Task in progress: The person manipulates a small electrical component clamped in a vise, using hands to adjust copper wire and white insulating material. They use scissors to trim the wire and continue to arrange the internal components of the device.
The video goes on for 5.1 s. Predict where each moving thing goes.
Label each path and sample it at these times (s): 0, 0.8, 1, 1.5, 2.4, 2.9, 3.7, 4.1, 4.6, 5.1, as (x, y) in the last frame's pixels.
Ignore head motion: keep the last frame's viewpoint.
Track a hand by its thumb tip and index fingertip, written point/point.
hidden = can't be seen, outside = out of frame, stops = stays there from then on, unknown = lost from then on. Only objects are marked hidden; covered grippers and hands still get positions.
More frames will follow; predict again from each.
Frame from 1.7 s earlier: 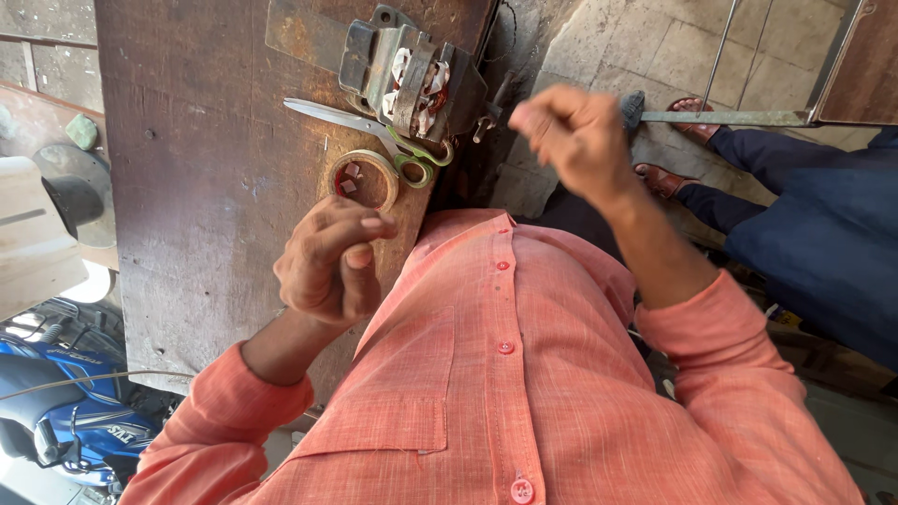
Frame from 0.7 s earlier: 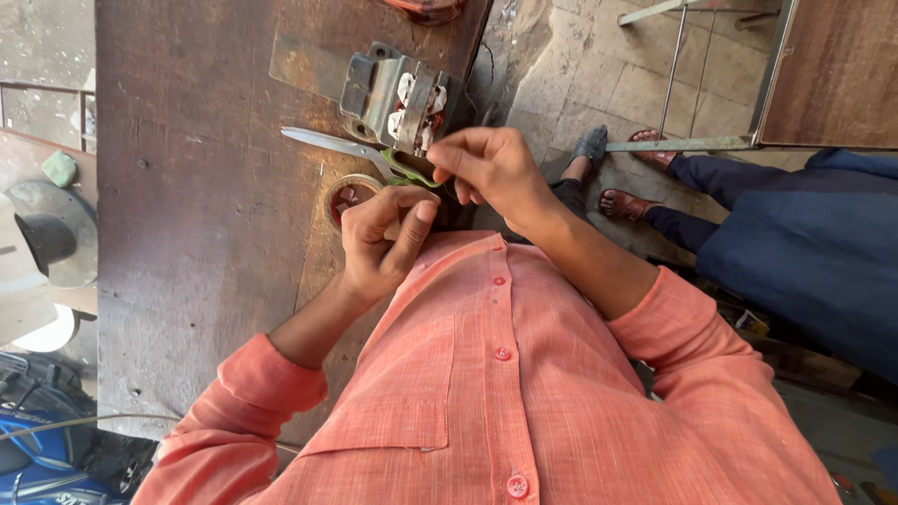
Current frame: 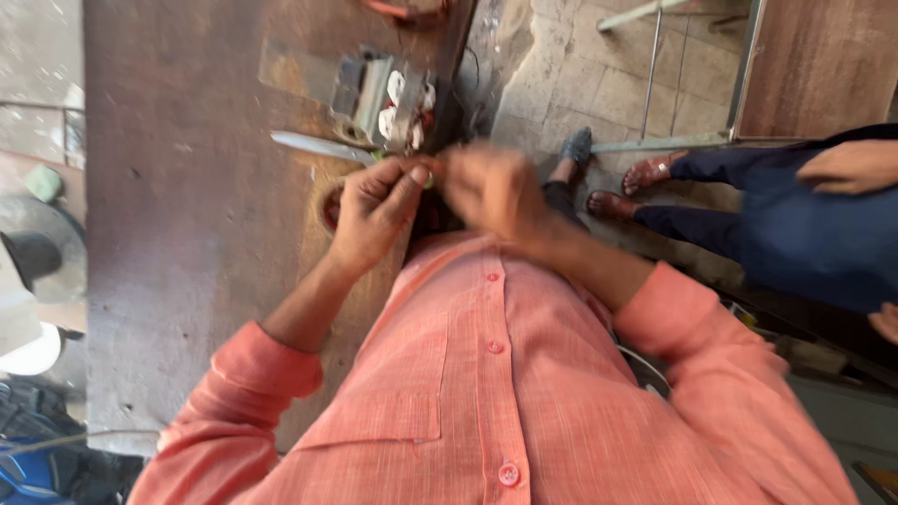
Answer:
small motor stator with white insulation: (407, 109) (407, 109) (407, 109) (409, 105) (405, 106) (413, 108) (431, 108) (428, 105) (423, 105) (414, 114)
metal vise handle: (484, 114) (484, 114) (484, 114) (499, 95) (488, 116) (488, 154) (491, 154) (477, 115) (486, 98) (486, 98)
left hand: (421, 175)/(434, 169) (415, 183)/(408, 168) (389, 174)/(345, 140) (402, 166)/(402, 124) (338, 89)/(376, 92) (366, 100)/(384, 88) (388, 110)/(403, 125) (396, 113)/(404, 138) (394, 122)/(397, 148) (377, 142)/(379, 126)
right hand: (443, 184)/(446, 177) (460, 132)/(465, 122) (509, 63)/(503, 67) (484, 26)/outside (446, 193)/(448, 165) (432, 156)/(484, 75) (462, 170)/(492, 80) (474, 105)/(478, 97) (470, 131)/(481, 47) (463, 147)/(457, 106)

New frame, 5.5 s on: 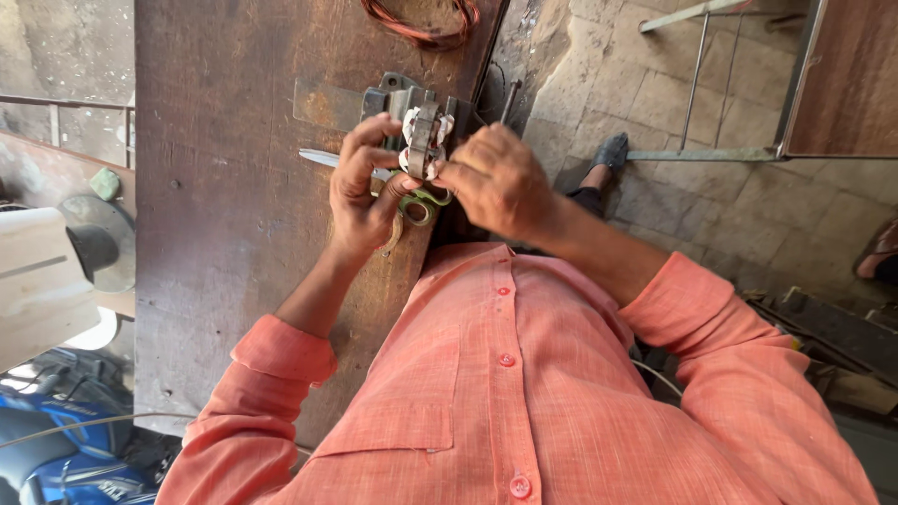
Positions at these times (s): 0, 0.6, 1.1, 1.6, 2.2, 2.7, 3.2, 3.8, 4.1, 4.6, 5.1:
copper wire coil: (424, 21) (424, 21) outside (438, 7) (453, 13) (472, 1) outside outside outside outside outside
copper wire coil bundle: (420, 18) (420, 18) (420, 18) outside outside outside stops
left hand: (423, 177)/(406, 160) (314, 84)/(315, 69) outside outside outside outside outside outside outside outside/(446, 2) outside
right hand: (435, 181)/(441, 172) outside outside (452, 5)/outside outside outside outside outside outside outside (489, 60)/(484, 37)

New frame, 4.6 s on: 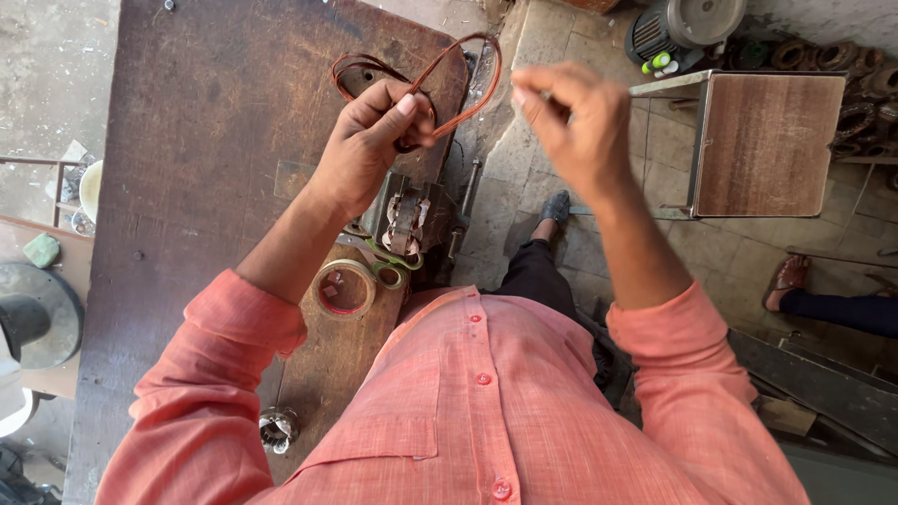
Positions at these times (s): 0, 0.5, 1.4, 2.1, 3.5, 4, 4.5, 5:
copper wire coil: (457, 86) (479, 78) (479, 117) (489, 123) (498, 111) (484, 122) (488, 93) (491, 114)
left hand: (408, 99)/(419, 110) (419, 90)/(431, 95) (429, 114)/(438, 126) (435, 98)/(440, 90) (441, 70)/(451, 89) (446, 71)/(441, 104) (444, 53)/(442, 79) (462, 66)/(457, 94)
right hand: (518, 85)/(517, 76) (456, 156)/(452, 138) (512, 78)/(485, 60) (537, 81)/(521, 76) (564, 86)/(532, 73) (566, 74)/(544, 128) (575, 51)/(546, 98) (529, 90)/(506, 91)

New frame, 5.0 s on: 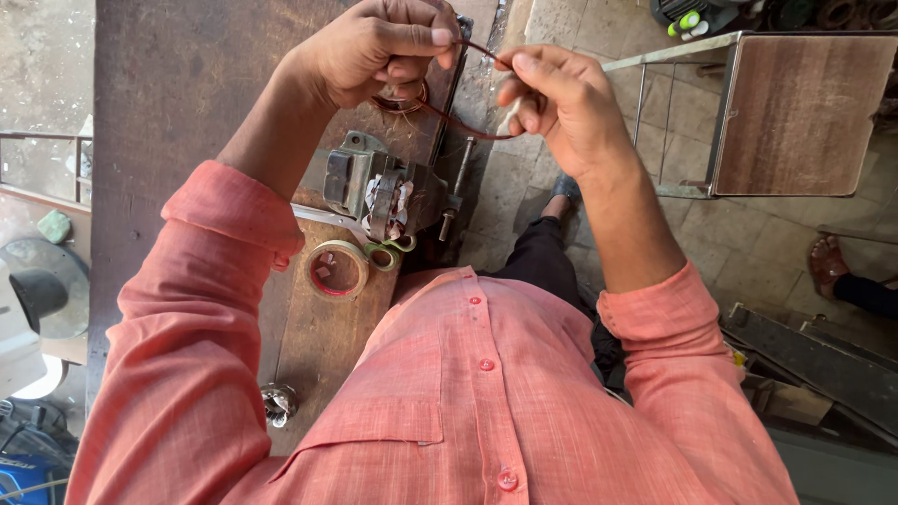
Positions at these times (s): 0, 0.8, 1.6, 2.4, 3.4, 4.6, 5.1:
copper wire coil: (480, 90) (487, 122) (490, 146) (507, 149) (496, 106) (496, 114) (500, 120)
left hand: (448, 36)/(444, 67) (445, 90)/(447, 99) (438, 121)/(437, 140) (477, 138)/(474, 138) (465, 117)/(462, 67) (481, 113)/(485, 69) (452, 87)/(453, 102)
right hand: (522, 62)/(499, 63) (512, 112)/(508, 103) (522, 136)/(531, 138) (518, 126)/(519, 121) (528, 60)/(519, 70) (523, 79)/(511, 63) (529, 76)/(519, 62)

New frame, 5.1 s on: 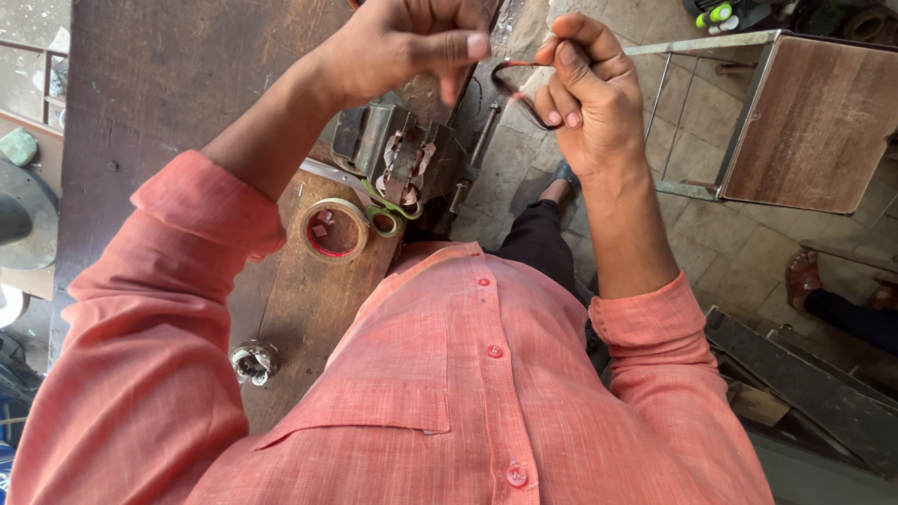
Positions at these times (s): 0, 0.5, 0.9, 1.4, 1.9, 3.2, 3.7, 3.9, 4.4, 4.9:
copper wire coil: (530, 93) (523, 73) (528, 31) (526, 40) (479, 69) (512, 50) (534, 37) (550, 27) outside (586, 29)
left hand: (489, 47)/(485, 65) (513, 74)/(514, 7) (516, 9)/(510, 32) (519, 22)/(499, 44) outside/(455, 14) outside/(500, 12) outside outside (531, 254)/(539, 247) (645, 76)/(618, 36)
right hand: (569, 49)/(561, 31) (577, 38)/(569, 29) (578, 66)/(579, 28) (540, 51)/outside (532, 61)/(497, 63) (556, 14)/outside outside outside (679, 1)/outside (626, 75)/(613, 44)

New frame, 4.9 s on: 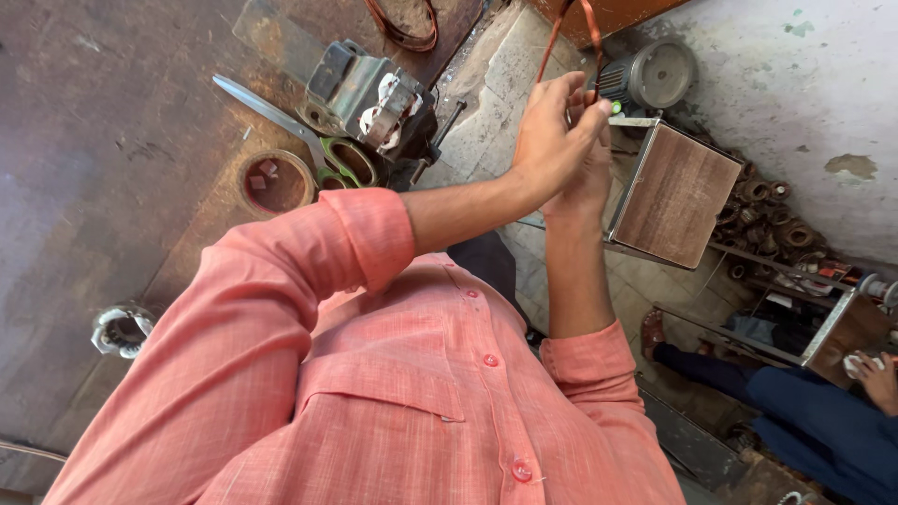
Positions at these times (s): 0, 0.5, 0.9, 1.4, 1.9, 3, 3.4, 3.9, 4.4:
copper wire coil: (572, 45) (569, 104) (562, 145) (551, 195) (534, 194) (502, 222) (505, 232) (488, 218) (482, 242)
left hand: (613, 93)/(593, 59) (586, 146)/(588, 134) (569, 196)/(567, 179) (542, 240)/(546, 198) (532, 213)/(550, 197) (470, 194)/(507, 198) (463, 277)/(471, 239) (484, 265)/(498, 237) (462, 204)/(477, 215)
right hand: (598, 89)/(591, 63) (568, 133)/(569, 119) (595, 135)/(586, 142) (595, 205)/(574, 223) (549, 250)/(535, 251) (506, 274)/(500, 266) (520, 268)/(497, 266) (503, 265)/(482, 262) (478, 296)/(484, 286)

